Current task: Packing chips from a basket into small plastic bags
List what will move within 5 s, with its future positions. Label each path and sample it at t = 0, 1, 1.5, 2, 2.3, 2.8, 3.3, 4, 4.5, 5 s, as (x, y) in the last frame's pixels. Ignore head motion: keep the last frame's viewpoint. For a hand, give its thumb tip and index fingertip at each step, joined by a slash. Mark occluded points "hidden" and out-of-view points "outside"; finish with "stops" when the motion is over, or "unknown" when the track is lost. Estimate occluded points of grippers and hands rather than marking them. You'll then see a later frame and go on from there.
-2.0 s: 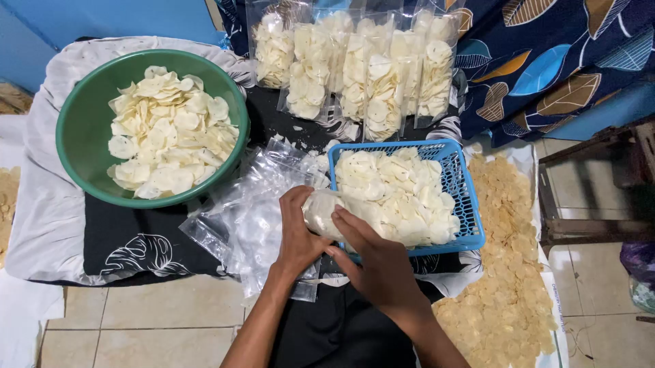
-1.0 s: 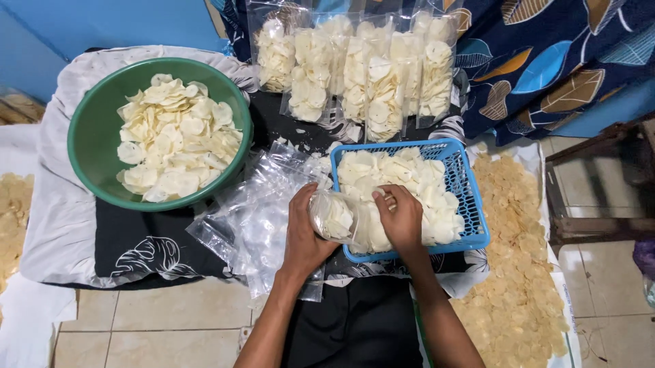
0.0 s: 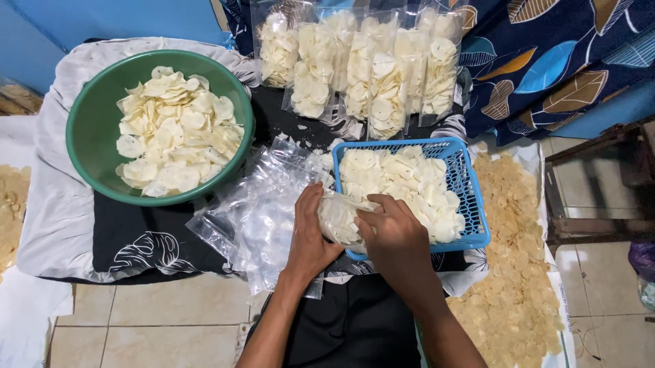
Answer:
clear plastic bag filled with chips: (341, 218) (352, 76) (373, 75) (368, 90) stops
clear plastic bag: hidden hidden hidden hidden (276, 218) (320, 211) (357, 186) (361, 202) (378, 192) (409, 208)
left hand: (354, 228)/(324, 189) (376, 108)/(319, 76) (387, 116)/(341, 78) (320, 204)/(273, 185) (269, 230)/(223, 211) (295, 215)/(298, 212) (391, 242)/(362, 222) (367, 228)/(368, 219) (394, 242)/(398, 230) (416, 279)/(421, 271)
right hand: (357, 221)/(359, 216) (391, 226)/(390, 217) (391, 228)/(390, 222) (390, 229)/(387, 227) (387, 233)/(388, 230) (394, 232)/(412, 195) (385, 241)/(386, 243) (403, 250)/(402, 236) (409, 252)/(412, 227) (412, 213)/(410, 177)

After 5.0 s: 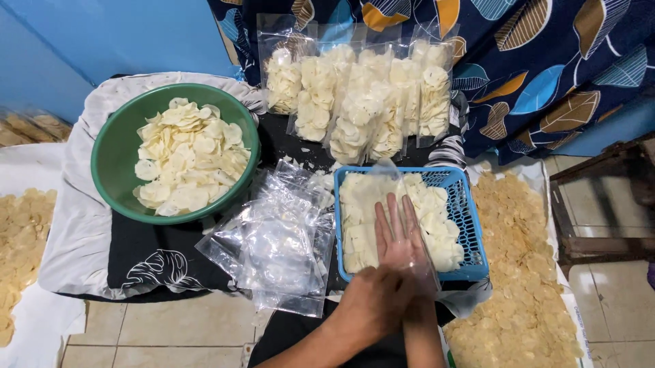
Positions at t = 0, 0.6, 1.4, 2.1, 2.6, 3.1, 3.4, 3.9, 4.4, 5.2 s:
clear plastic bag: (401, 227) (429, 245) (390, 286) (387, 246) (376, 251) (336, 202) (321, 206) (325, 207) (326, 214) (325, 208)
left hand: (409, 297)/(413, 289) (419, 318)/(406, 317) (363, 316)/(408, 259) (362, 269)/(340, 230) (338, 260)/(338, 198) (338, 217)/(304, 179) (334, 218)/(293, 186) (336, 218)/(299, 187) (334, 216)/(299, 185) (329, 220)/(298, 184)
right hand: (404, 232)/(403, 197) (447, 204)/(427, 180) (356, 291)/(350, 251) (432, 296)/(384, 266) (388, 309)/(389, 294) (404, 261)/(425, 219) (387, 228)/(399, 192) (367, 210)/(368, 184) (409, 217)/(413, 191) (394, 219)/(407, 196)

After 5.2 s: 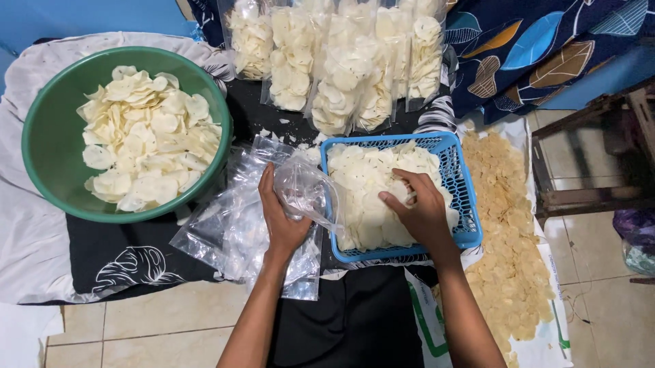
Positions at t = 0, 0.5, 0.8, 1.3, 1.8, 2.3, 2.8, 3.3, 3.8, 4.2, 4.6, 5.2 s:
round white chip: (401, 189) (394, 201) (395, 202) (355, 199) hidden hidden hidden hidden hidden hidden hidden hidden
round white chip: hidden hidden hidden hidden hidden (389, 182) (375, 193) hidden hidden hidden hidden hidden
right hand: (382, 195)/(395, 169) (376, 204)/(380, 190) (401, 194)/(408, 186) (344, 191)/(350, 185) (384, 191)/(384, 173) (388, 183)/(389, 179) (383, 193)/(390, 178) (380, 172)/(379, 161) (370, 183)/(366, 177) (374, 181)/(368, 176) (373, 181)/(368, 174) (373, 178)/(369, 170)

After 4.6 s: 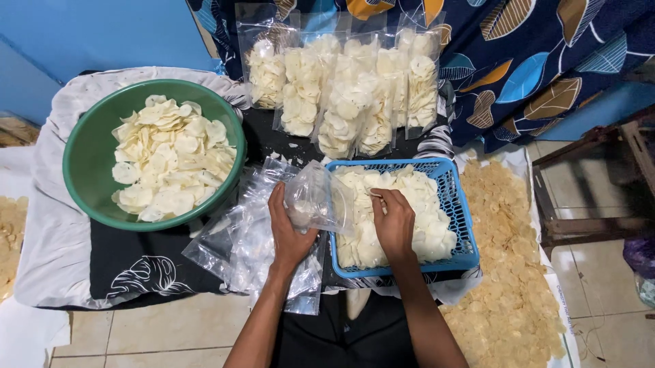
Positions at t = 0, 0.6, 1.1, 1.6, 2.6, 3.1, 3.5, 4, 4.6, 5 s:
round white chip: hidden hidden hidden hidden (407, 215) (364, 201) (346, 194) hidden hidden hidden
right hand: (375, 200)/(370, 193) (375, 197)/(371, 190) (384, 198)/(375, 204) (340, 196)/(354, 184) (404, 209)/(402, 207) (379, 207)/(379, 202) (339, 203)/(348, 168) (377, 252)/(393, 212) (410, 206)/(400, 194) (385, 239)/(394, 214)

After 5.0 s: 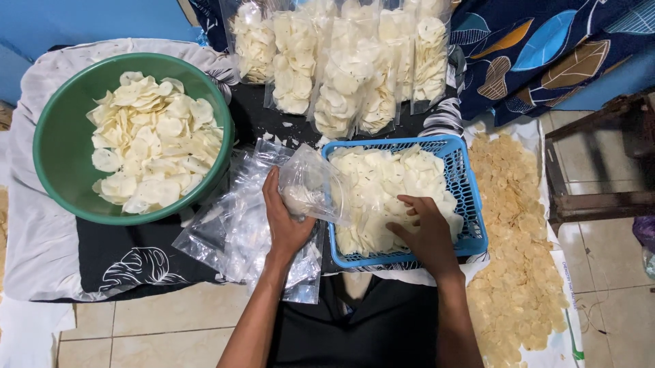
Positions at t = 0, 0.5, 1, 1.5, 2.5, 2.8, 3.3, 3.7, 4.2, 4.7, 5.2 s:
round white chip: hidden hidden hidden hidden (405, 200) (405, 203) (383, 197) hidden hidden hidden hidden
right hand: (390, 224)/(399, 196) (408, 206)/(412, 187) (419, 198)/(430, 187) (366, 188)/(377, 173) (407, 211)/(406, 183) (397, 202)/(401, 175) (366, 201)/(381, 180) (358, 208)/(373, 181) (387, 195)/(385, 189) (385, 181)/(402, 164) (348, 187)/(345, 162)

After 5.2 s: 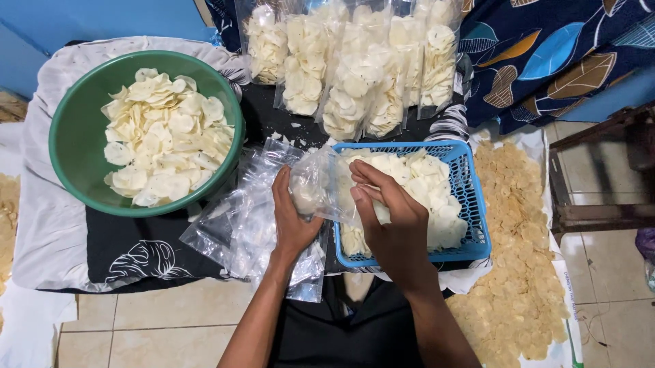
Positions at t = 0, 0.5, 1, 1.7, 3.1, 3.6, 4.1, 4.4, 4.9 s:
clear plastic bag: (322, 185) (316, 179) (317, 180) (320, 180) (324, 190) (324, 189) (305, 182) (312, 192) (323, 204)
left hand: (326, 206)/(290, 168) (325, 207)/(277, 172) (327, 205)/(284, 170) (329, 207)/(289, 171) (326, 209)/(289, 170) (327, 209)/(289, 169) (325, 195)/(282, 162) (330, 204)/(287, 170) (328, 212)/(292, 174)
right hand: (357, 188)/(354, 163) (384, 226)/(395, 201) (422, 200)/(421, 193) (441, 206)/(426, 198) (414, 201)/(422, 188) (391, 196)/(390, 175) (400, 221)/(404, 209) (400, 214)/(400, 204) (409, 203)/(412, 196)

